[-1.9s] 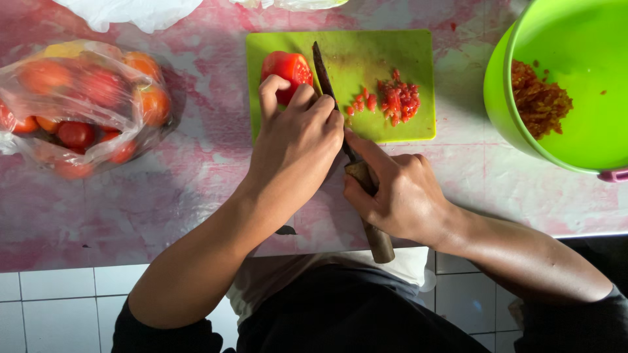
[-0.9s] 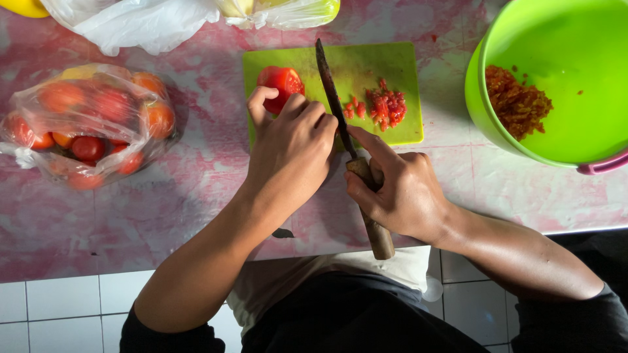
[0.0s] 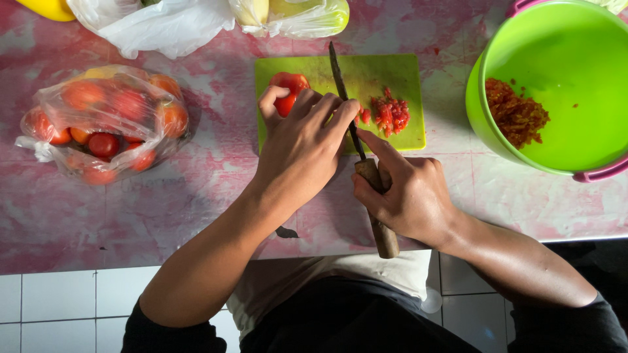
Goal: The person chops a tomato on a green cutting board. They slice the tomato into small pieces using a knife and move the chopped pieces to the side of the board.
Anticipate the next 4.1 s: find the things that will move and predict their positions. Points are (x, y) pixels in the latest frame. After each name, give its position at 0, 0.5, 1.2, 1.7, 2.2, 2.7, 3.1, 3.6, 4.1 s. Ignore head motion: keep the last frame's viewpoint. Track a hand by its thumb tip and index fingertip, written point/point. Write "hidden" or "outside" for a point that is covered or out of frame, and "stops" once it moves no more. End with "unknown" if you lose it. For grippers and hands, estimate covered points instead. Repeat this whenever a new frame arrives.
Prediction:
wooden-handled knife: (361, 154) (354, 162) (368, 149) (381, 150) (392, 146) (397, 165) (427, 209) (406, 188) (392, 177)
pile of chopped tomato: (390, 113) (390, 113) (390, 113) (394, 107) (401, 107) stops
left hand: (326, 131)/(352, 107) (328, 130)/(348, 103) (320, 135)/(316, 122) (325, 115)/(328, 94) (350, 148)/(385, 115) (363, 153)/(387, 122) (355, 152)/(371, 106) (352, 152)/(356, 107) (341, 142)/(332, 138)
right hand: (359, 180)/(364, 128) (352, 191)/(351, 140) (363, 175)/(369, 125) (375, 168)/(380, 123) (387, 163)/(402, 119) (399, 181)/(401, 150) (424, 234)/(443, 204) (401, 212)/(420, 160) (384, 200)/(404, 144)

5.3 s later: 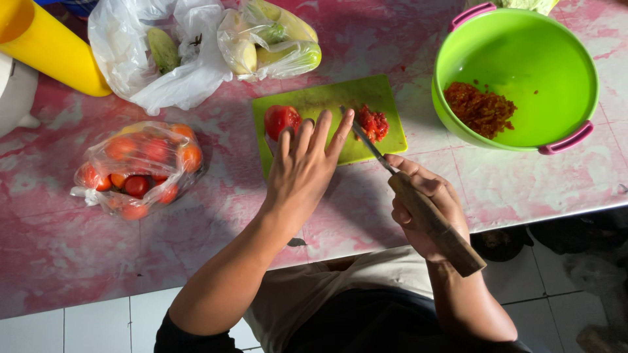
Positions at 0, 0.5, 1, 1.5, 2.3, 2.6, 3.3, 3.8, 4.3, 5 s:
wooden-handled knife: (394, 174) (364, 181) (354, 188) (365, 184) (358, 177) (358, 177) (358, 177) (358, 177) (366, 182) (335, 175)
partly cut tomato: (282, 122) (282, 122) (282, 122) (282, 122) (282, 122) (282, 122) (282, 122) (285, 129) (282, 127) (311, 142)
left hand: (317, 153)/(347, 108) (296, 128)/(295, 104) (300, 139)/(289, 98) (290, 148)/(289, 97) (324, 174)/(323, 166) (324, 176)/(321, 170) (326, 180)/(315, 172) (300, 122)/(293, 117) (287, 145)/(282, 100) (319, 160)/(297, 140)
right hand: (415, 168)/(384, 153) (363, 205)/(370, 155) (357, 210)/(357, 170) (362, 196)/(359, 158) (338, 206)/(327, 160) (342, 203)/(319, 165) (344, 206)/(318, 173) (341, 206)/(321, 164) (371, 205)/(375, 167) (344, 206)/(350, 168)

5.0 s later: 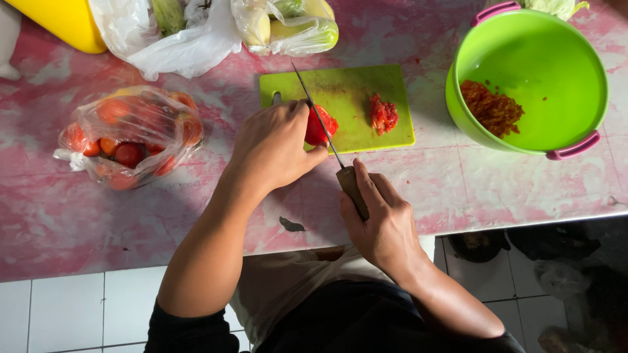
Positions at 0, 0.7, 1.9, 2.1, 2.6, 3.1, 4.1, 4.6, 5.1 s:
wooden-handled knife: (341, 164) (346, 180) (342, 177) (342, 181) (329, 151) (340, 176) (337, 161) (340, 157) (343, 152)
partly cut tomato: (318, 126) (316, 125) (312, 123) (310, 124) (312, 126) (309, 126) (298, 118) (280, 108) (280, 108)
left hand: (323, 146)/(302, 122) (317, 148)/(299, 126) (311, 143)/(298, 130) (311, 144)/(296, 132) (313, 145)/(299, 130) (311, 144)/(299, 132) (301, 138)/(294, 106) (298, 129)/(293, 76) (331, 132)/(329, 117)
right hand: (345, 197)/(356, 158) (348, 212)/(359, 174) (345, 209)/(356, 168) (346, 213)/(355, 171) (333, 181)/(342, 141) (341, 206)/(353, 167) (338, 185)/(347, 154) (344, 188)/(350, 156) (347, 191)/(354, 149)

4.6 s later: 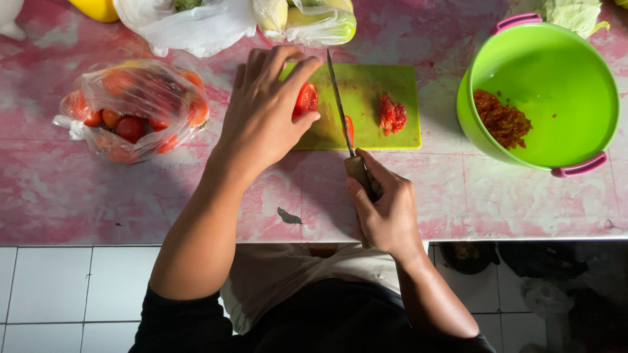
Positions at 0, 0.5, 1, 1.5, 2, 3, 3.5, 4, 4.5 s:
wooden-handled knife: (351, 152) (354, 147) (382, 141) (386, 143) (380, 142) (357, 199) (390, 176) (392, 168) (377, 187)
tomato slice: (348, 129) (348, 129) (352, 138) (359, 137) (356, 115) (329, 78) (343, 122) (341, 126) (348, 128)
left hand: (312, 118)/(315, 62) (346, 125)/(346, 109) (351, 146)/(351, 114) (349, 129)/(351, 124) (346, 111)/(352, 105) (317, 76)/(314, 70) (338, 112)/(340, 115) (340, 130)/(341, 111) (333, 131)/(341, 127)
right hand: (351, 183)/(361, 152) (354, 187)/(366, 146) (375, 182)/(389, 142) (380, 184)/(393, 144) (372, 181)/(385, 142) (364, 237)/(363, 189) (392, 213)/(398, 169) (389, 210)/(397, 163) (375, 219)/(380, 167)

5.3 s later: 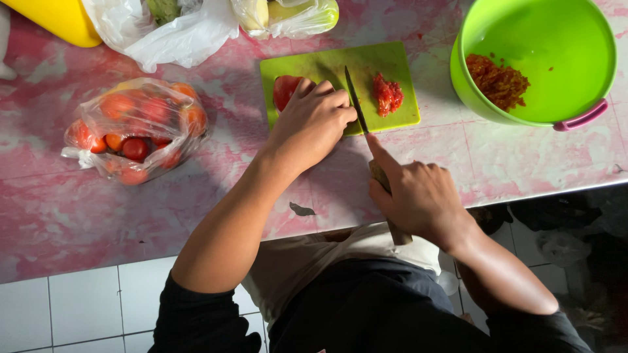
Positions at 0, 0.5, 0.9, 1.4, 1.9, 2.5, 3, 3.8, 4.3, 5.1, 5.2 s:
wooden-handled knife: (374, 156) (369, 149) (385, 160) (378, 149) (367, 151) (367, 135) (373, 166) (375, 163) (370, 146) (362, 138) (365, 142)
left hand: (341, 120)/(351, 121) (341, 125)/(342, 127) (346, 120)/(349, 110) (341, 120)/(347, 118) (342, 123)/(348, 120) (338, 119)/(347, 116) (335, 122)/(338, 119) (343, 135)/(341, 122) (335, 133)/(337, 124) (332, 128)/(336, 126) (327, 123)/(336, 124)
right hand: (374, 185)/(371, 134) (367, 179)/(363, 126) (384, 189)/(380, 139) (376, 178)/(374, 130) (367, 182)/(366, 137) (366, 161)/(365, 118) (374, 193)/(371, 149) (372, 193)/(375, 150) (369, 174)/(370, 132) (361, 168)/(359, 123) (367, 171)/(365, 128)

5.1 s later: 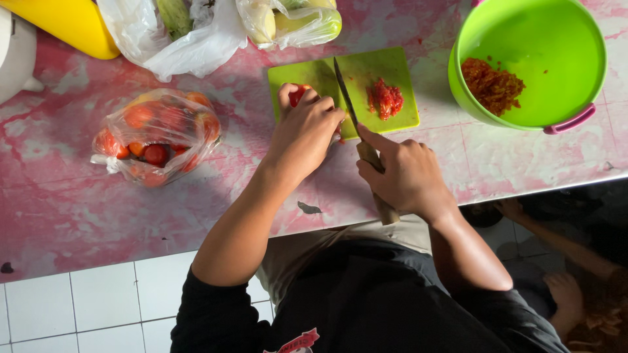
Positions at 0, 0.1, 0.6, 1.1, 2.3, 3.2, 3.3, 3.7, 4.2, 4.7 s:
wooden-handled knife: (361, 138) (364, 143) (363, 151) (358, 155) (355, 147) (354, 146) (352, 152) (353, 153) (349, 147) (386, 137)
right hand: (361, 167)/(359, 124) (366, 170)/(364, 129) (363, 179)/(361, 135) (356, 186)/(357, 140) (355, 175)/(352, 134) (355, 174)/(351, 132) (353, 181)/(350, 140) (356, 181)/(352, 138) (352, 174)/(347, 132) (384, 161)/(388, 124)

